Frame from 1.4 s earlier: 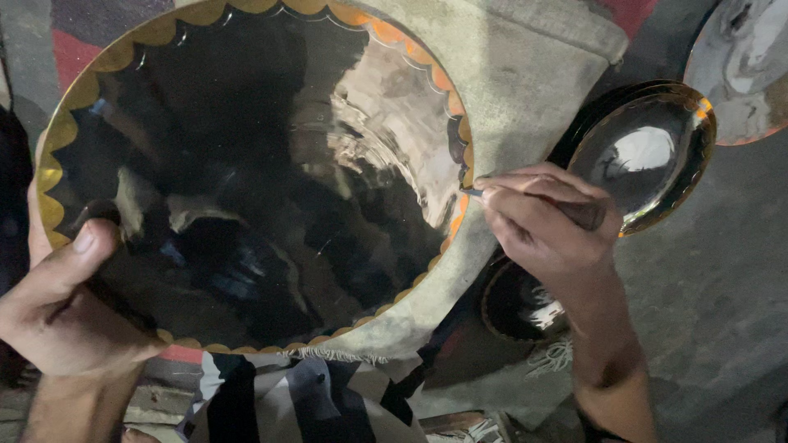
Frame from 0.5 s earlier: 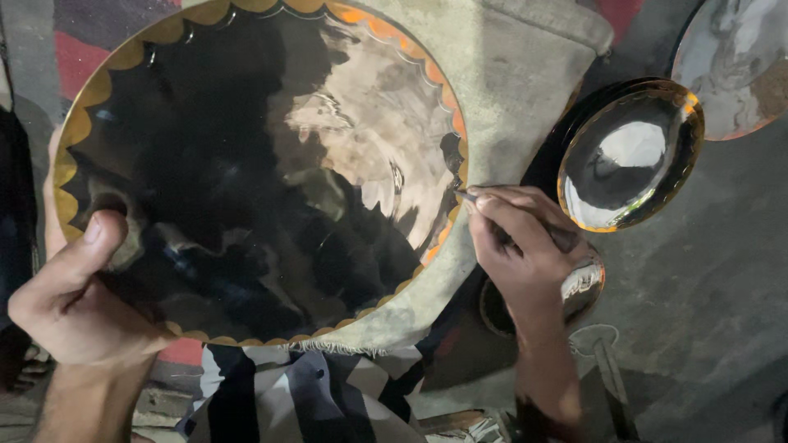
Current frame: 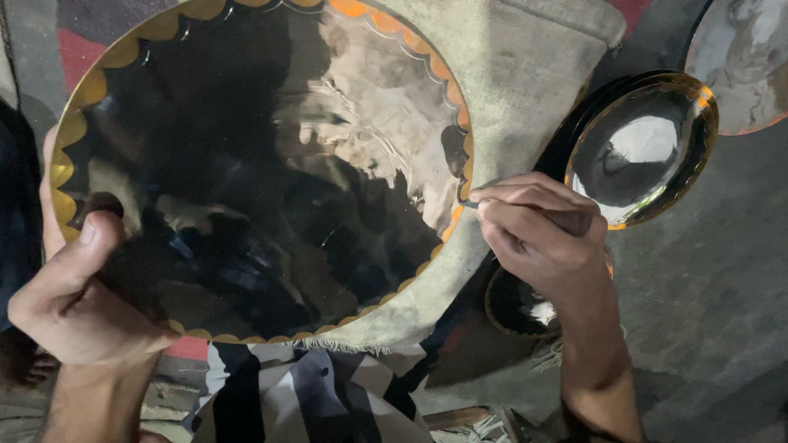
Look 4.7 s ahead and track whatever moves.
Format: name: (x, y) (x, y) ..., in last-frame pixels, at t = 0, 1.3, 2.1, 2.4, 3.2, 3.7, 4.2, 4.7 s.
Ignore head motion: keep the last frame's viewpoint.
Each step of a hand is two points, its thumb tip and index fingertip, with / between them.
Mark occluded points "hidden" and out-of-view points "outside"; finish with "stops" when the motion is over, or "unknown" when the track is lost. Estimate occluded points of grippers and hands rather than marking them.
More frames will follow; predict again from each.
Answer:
large glossy black plate with scalloped orange rim: (262, 164) (266, 158) (276, 170) (276, 175) (277, 180) stops
thin engraving tool with red handle: (526, 214) (512, 237) (499, 257) (498, 259) (488, 263) (488, 270) (489, 270) (476, 278)
left hand: (109, 215)/(120, 139) (122, 221)/(127, 157) (131, 239)/(168, 180) (136, 241)/(136, 172) (137, 259)/(146, 189) (145, 260)/(137, 180) (143, 264)/(141, 190) (145, 269)/(149, 202)
right hand: (481, 206)/(487, 209) (471, 220)/(476, 220) (467, 227)/(474, 231) (464, 236)/(468, 238) (458, 244)/(473, 239) (459, 241)/(467, 247) (458, 252)/(463, 255) (449, 258)/(460, 259)

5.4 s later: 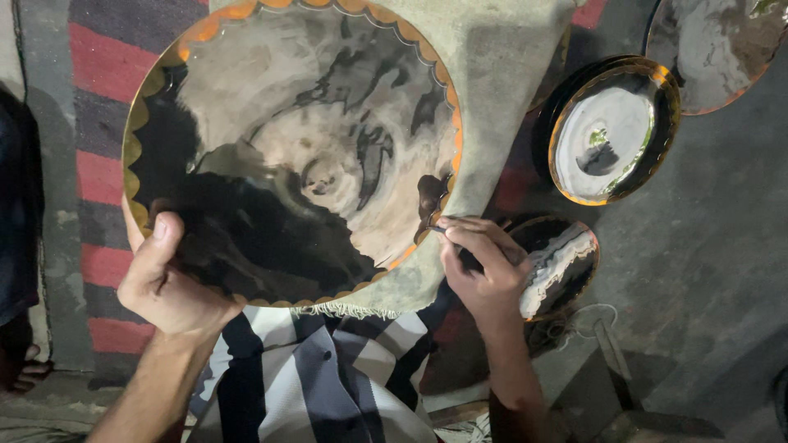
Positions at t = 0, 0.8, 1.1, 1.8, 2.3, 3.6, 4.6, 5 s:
large glossy black plate with scalloped orange rim: (293, 150) (260, 133) (265, 140) stops
thin engraving tool with red handle: (478, 244) (499, 206) (492, 182) (492, 182) (490, 181) (482, 205) (472, 223) (472, 220)
left hand: (166, 224)/(163, 158) (157, 208)/(116, 127) (166, 218)/(130, 155) (163, 218)/(131, 154) (160, 215)/(129, 153) (162, 226)/(132, 159) stops
right hand: (446, 230)/(450, 226) (473, 198)/(489, 189) (461, 163)/(471, 161) (461, 162)/(467, 162) (453, 173)/(457, 169) (449, 186)/(454, 183) (441, 204)/(451, 202) (440, 208)/(446, 205)

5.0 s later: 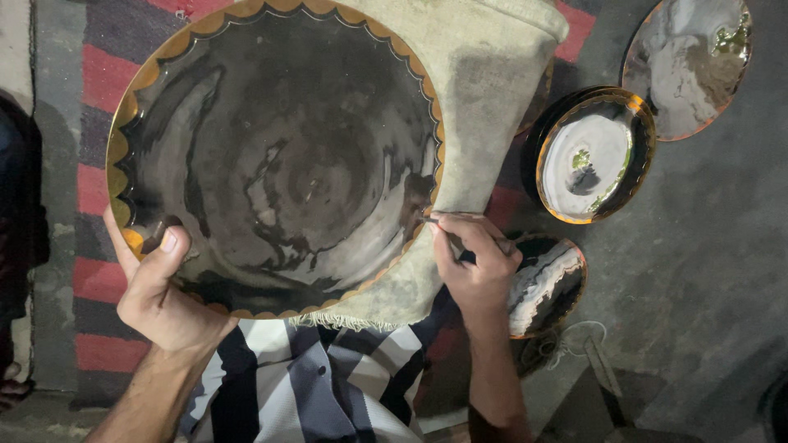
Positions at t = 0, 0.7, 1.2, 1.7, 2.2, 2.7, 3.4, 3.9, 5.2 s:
large glossy black plate with scalloped orange rim: (276, 158) (276, 163) (278, 163) (281, 162) (297, 200) (277, 148) (279, 155) stops
thin engraving tool with red handle: (468, 234) (459, 247) (457, 254) (458, 251) (484, 239) (488, 211) (481, 201) (481, 204) (477, 221)
left hand: (177, 235)/(145, 168) (179, 246)/(136, 177) (183, 250)/(141, 183) (184, 244)/(148, 181) (182, 296)/(226, 215) (184, 227)/(155, 157) (185, 235)/(135, 168) (185, 232)/(127, 178) (191, 239)/(147, 173)
right hand: (437, 222)/(443, 220) (437, 242)/(446, 231) (436, 238)/(444, 235) (431, 240)/(436, 239) (462, 235)/(475, 230) (463, 203)/(479, 197) (453, 180)/(461, 182) (449, 190)/(453, 185) (449, 203)/(458, 201)

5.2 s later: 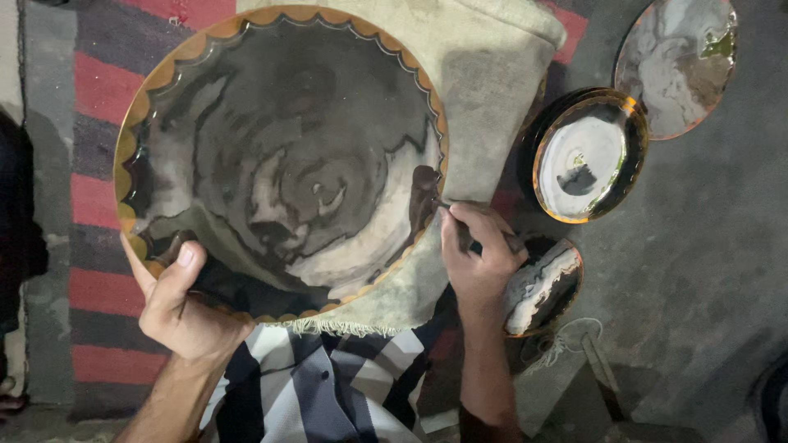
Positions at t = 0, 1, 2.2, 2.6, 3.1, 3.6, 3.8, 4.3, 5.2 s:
large glossy black plate with scalloped orange rim: (282, 164) (281, 162) (282, 166) (284, 164) (287, 189) (301, 192) (287, 171) stops
thin engraving tool with red handle: (478, 225) (469, 240) (453, 253) (455, 258) (456, 251) (500, 225) (487, 209) (481, 206) (480, 211)
left hand: (195, 252)/(147, 185) (191, 252)/(140, 193) (198, 255)/(147, 196) (198, 255)/(159, 192) (231, 304)/(197, 225) (191, 232)/(171, 170) (184, 237)/(148, 179) (182, 251)/(151, 201) (180, 241)/(150, 200)
right hand: (449, 208)/(459, 206) (440, 223)/(452, 224) (432, 238)/(443, 238) (427, 241)/(438, 241) (438, 241)/(453, 238) (475, 218)/(497, 213) (463, 201)/(476, 194) (457, 189)/(467, 190) (455, 201)/(457, 196)

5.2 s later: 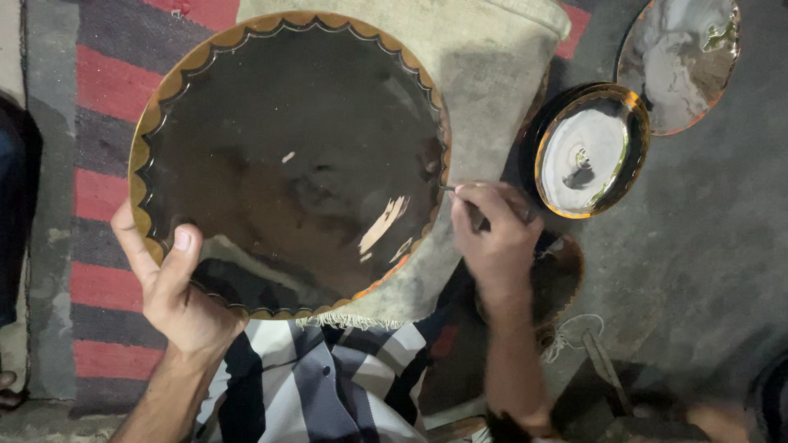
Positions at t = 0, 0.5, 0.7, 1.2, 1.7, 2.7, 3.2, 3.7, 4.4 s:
large glossy black plate with scalloped orange rim: (289, 165) (288, 162) (288, 161) (289, 161) (290, 162) (289, 164) (292, 165) (306, 207) (284, 165)
thin engraving tool with red handle: (483, 203) (481, 208) (481, 211) (479, 215) (475, 227) (464, 243) (467, 242) (494, 220) (483, 203)
left hand: (184, 231)/(153, 190) (188, 234)/(162, 207) (184, 234)/(160, 203) (188, 234)/(158, 200) (188, 231)/(156, 194) (189, 235)/(154, 198) (192, 236)/(162, 195) (191, 229)/(187, 178) (194, 235)/(144, 183)
right hand: (458, 194)/(460, 188) (452, 196)/(462, 193) (452, 197)/(459, 195) (451, 210)/(454, 204) (444, 212)/(452, 212) (436, 226)/(446, 227) (437, 234)/(442, 231) (476, 219)/(489, 211) (454, 184)/(464, 186)

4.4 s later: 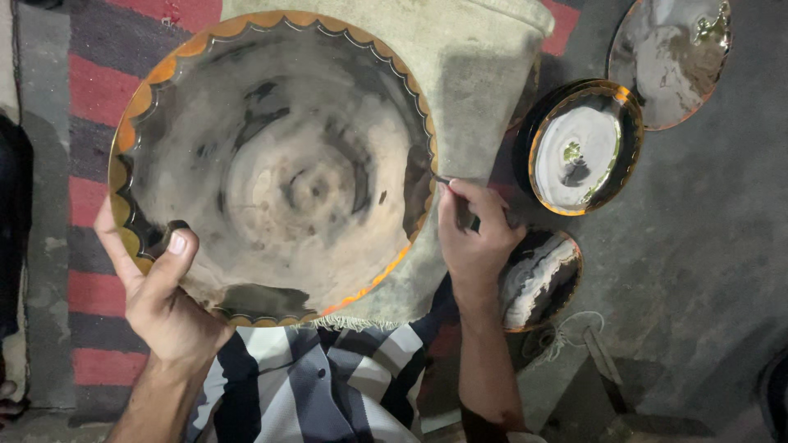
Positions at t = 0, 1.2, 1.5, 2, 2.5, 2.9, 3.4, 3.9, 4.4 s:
large glossy black plate with scalloped orange rim: (273, 169) (274, 171) (275, 169) (276, 169) (278, 168) (280, 167) (278, 168) (279, 171) (296, 209)
thin engraving tool with red handle: (475, 202) (470, 216) (470, 217) (466, 227) (462, 233) (462, 234) (453, 249) (452, 250) (476, 234)
left hand: (184, 240)/(133, 189) (185, 245)/(142, 195) (184, 242)/(141, 191) (186, 242)/(139, 192) (190, 242)/(142, 191) (191, 243)/(148, 193) (188, 250)/(139, 194) (191, 252)/(144, 195) (176, 291)/(214, 204)
right hand: (446, 184)/(456, 185) (443, 199)/(452, 199) (437, 202)/(445, 201) (438, 215)/(443, 212) (434, 217)/(444, 216) (433, 223)/(435, 223) (427, 235)/(435, 232) (426, 239)/(427, 236) (456, 231)/(469, 223)

